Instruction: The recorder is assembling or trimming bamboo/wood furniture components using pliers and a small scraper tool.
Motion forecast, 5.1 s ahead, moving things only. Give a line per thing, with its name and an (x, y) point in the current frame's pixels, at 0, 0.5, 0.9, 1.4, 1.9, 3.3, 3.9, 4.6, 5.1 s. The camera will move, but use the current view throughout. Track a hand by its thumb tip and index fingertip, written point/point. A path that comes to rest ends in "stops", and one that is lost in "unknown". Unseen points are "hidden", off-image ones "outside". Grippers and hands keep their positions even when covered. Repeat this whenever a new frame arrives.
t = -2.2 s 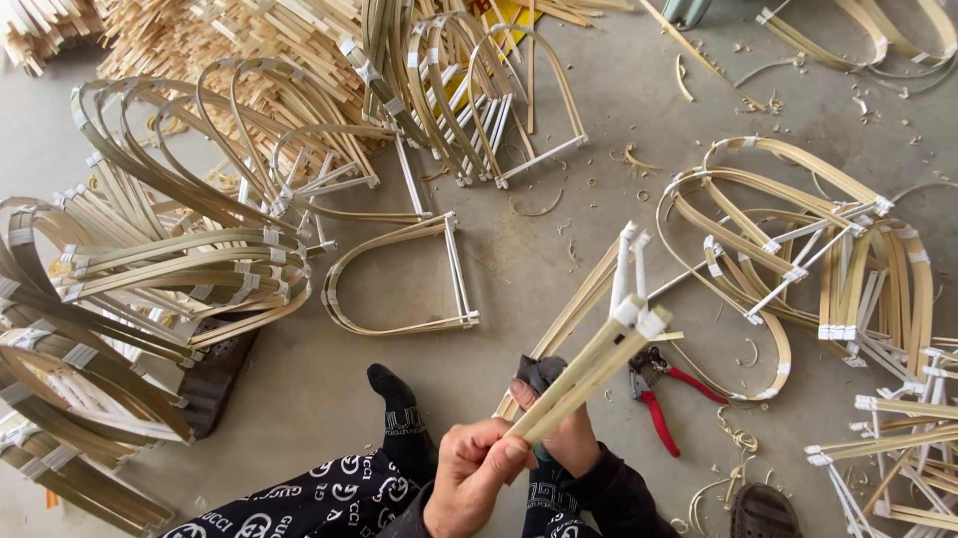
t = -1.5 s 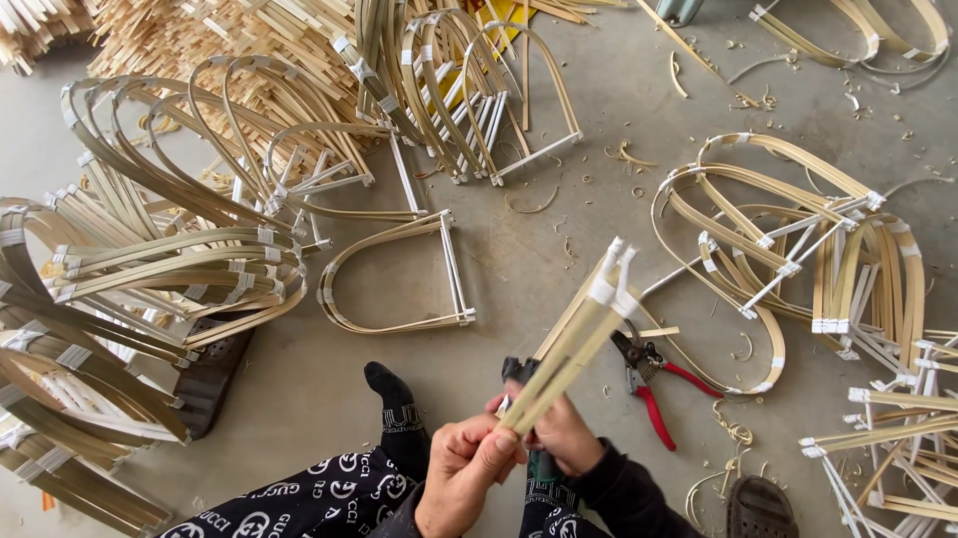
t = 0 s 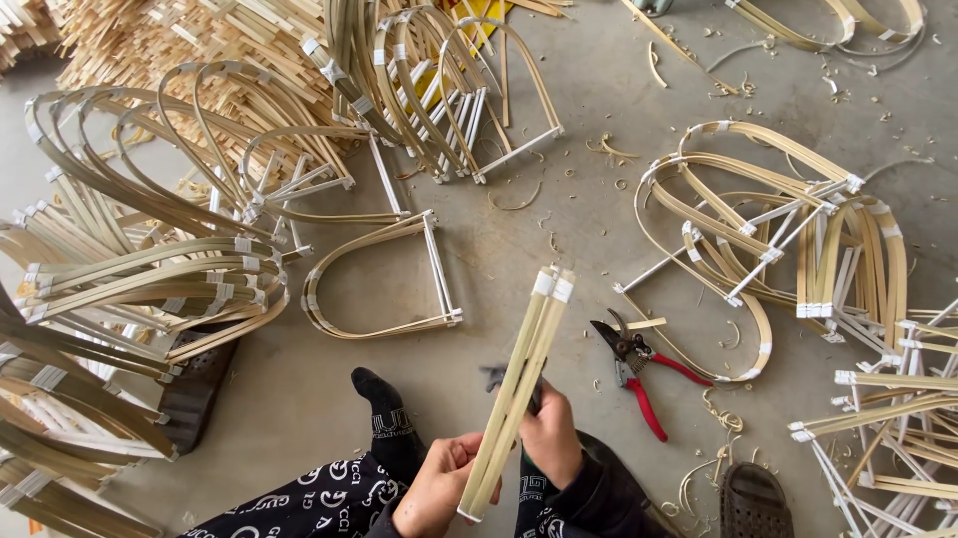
U-shaped bamboo frame with white crossbar: (516, 389) (527, 406) (521, 417) (744, 258) (773, 219) stops
U-shaped bamboo frame with white crossbar: (383, 278) (383, 278) (383, 278) (383, 278) (384, 258) (560, 363) (553, 399) (462, 330) (535, 317)
small scraper tool with gray cloth: (512, 384) (568, 363) (596, 363) (761, 351) (616, 372) (555, 307) (615, 323) (576, 390) (521, 399)
left hand: (496, 455)/(515, 446) (504, 486)/(523, 479) (502, 506)/(518, 500) (417, 360)/(407, 336) (389, 315)/(385, 304) (507, 443)/(529, 421) (518, 498)/(541, 472) (349, 363)/(391, 357) (446, 437)/(459, 432)
right hand: (505, 387)/(504, 388) (556, 372)/(543, 379) (581, 354)/(569, 362) (771, 339)/(745, 328) (611, 368)/(594, 355) (541, 336)/(553, 359) (581, 313)/(583, 322) (567, 399)/(558, 380) (528, 390)/(503, 366)

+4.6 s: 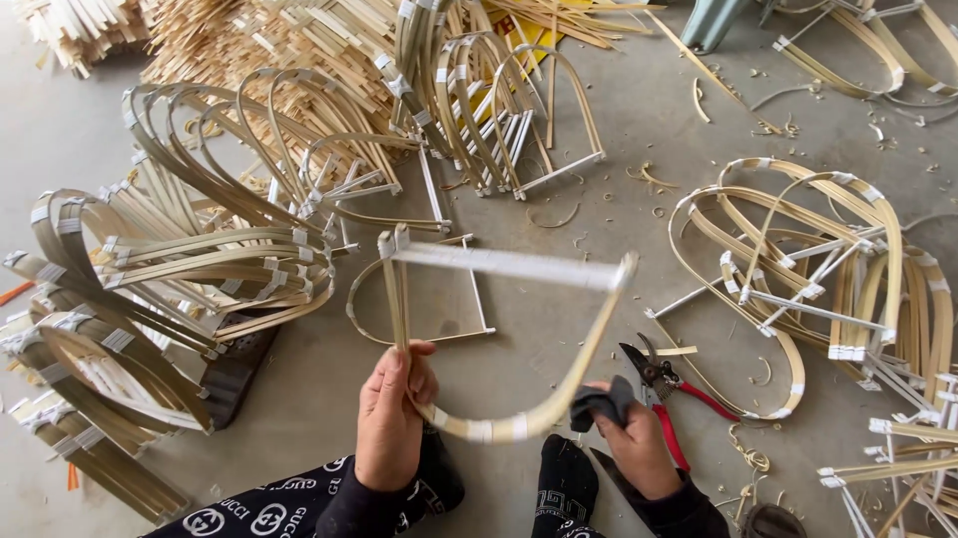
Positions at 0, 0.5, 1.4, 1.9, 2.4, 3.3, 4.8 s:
U-shaped bamboo frame with white crossbar: (501, 332) (576, 323) (592, 336) (603, 327) (666, 384) (604, 345) (505, 398)
small scraper tool with gray cloth: (602, 405) (550, 407) (575, 389) (561, 366) (555, 385) (580, 350) (544, 408)
left hand: (393, 353)/(430, 352) (482, 431)/(491, 430) (496, 437)/(506, 435) (542, 435)/(547, 442) (597, 496)/(587, 485) (528, 450)/(541, 476) (523, 446)/(531, 431)
right hand: (592, 414)/(584, 394) (558, 398)/(534, 373) (557, 390)/(567, 356) (548, 361)/(558, 358) (536, 384)/(538, 377) (560, 359)/(601, 326) (532, 414)/(541, 375)

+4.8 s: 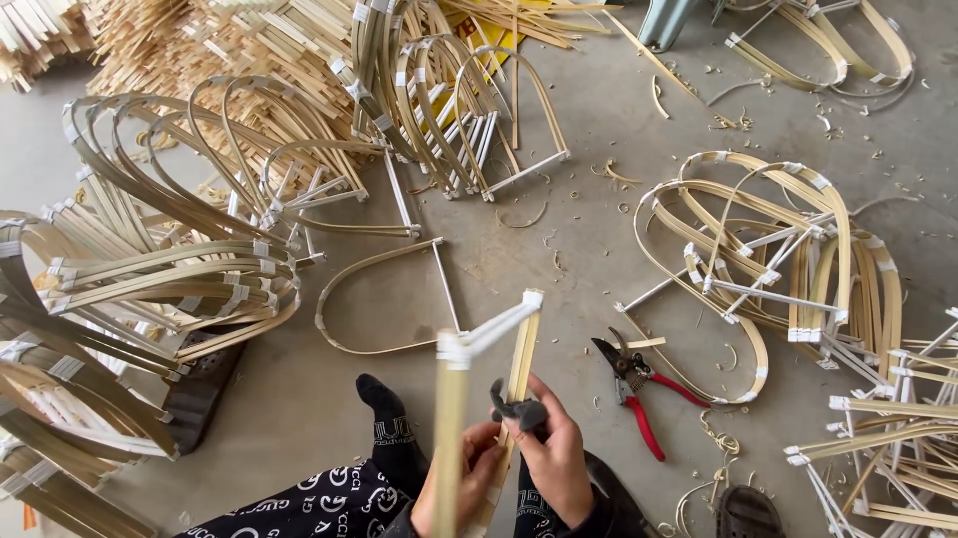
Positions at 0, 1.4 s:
U-shaped bamboo frame with white crossbar: (482, 403) (555, 431)
small scraper tool with gray cloth: (521, 411) (602, 370)
left hand: (502, 451)/(509, 435) (508, 511)/(530, 464)
right hand: (508, 418)/(517, 378) (587, 367)/(604, 336)

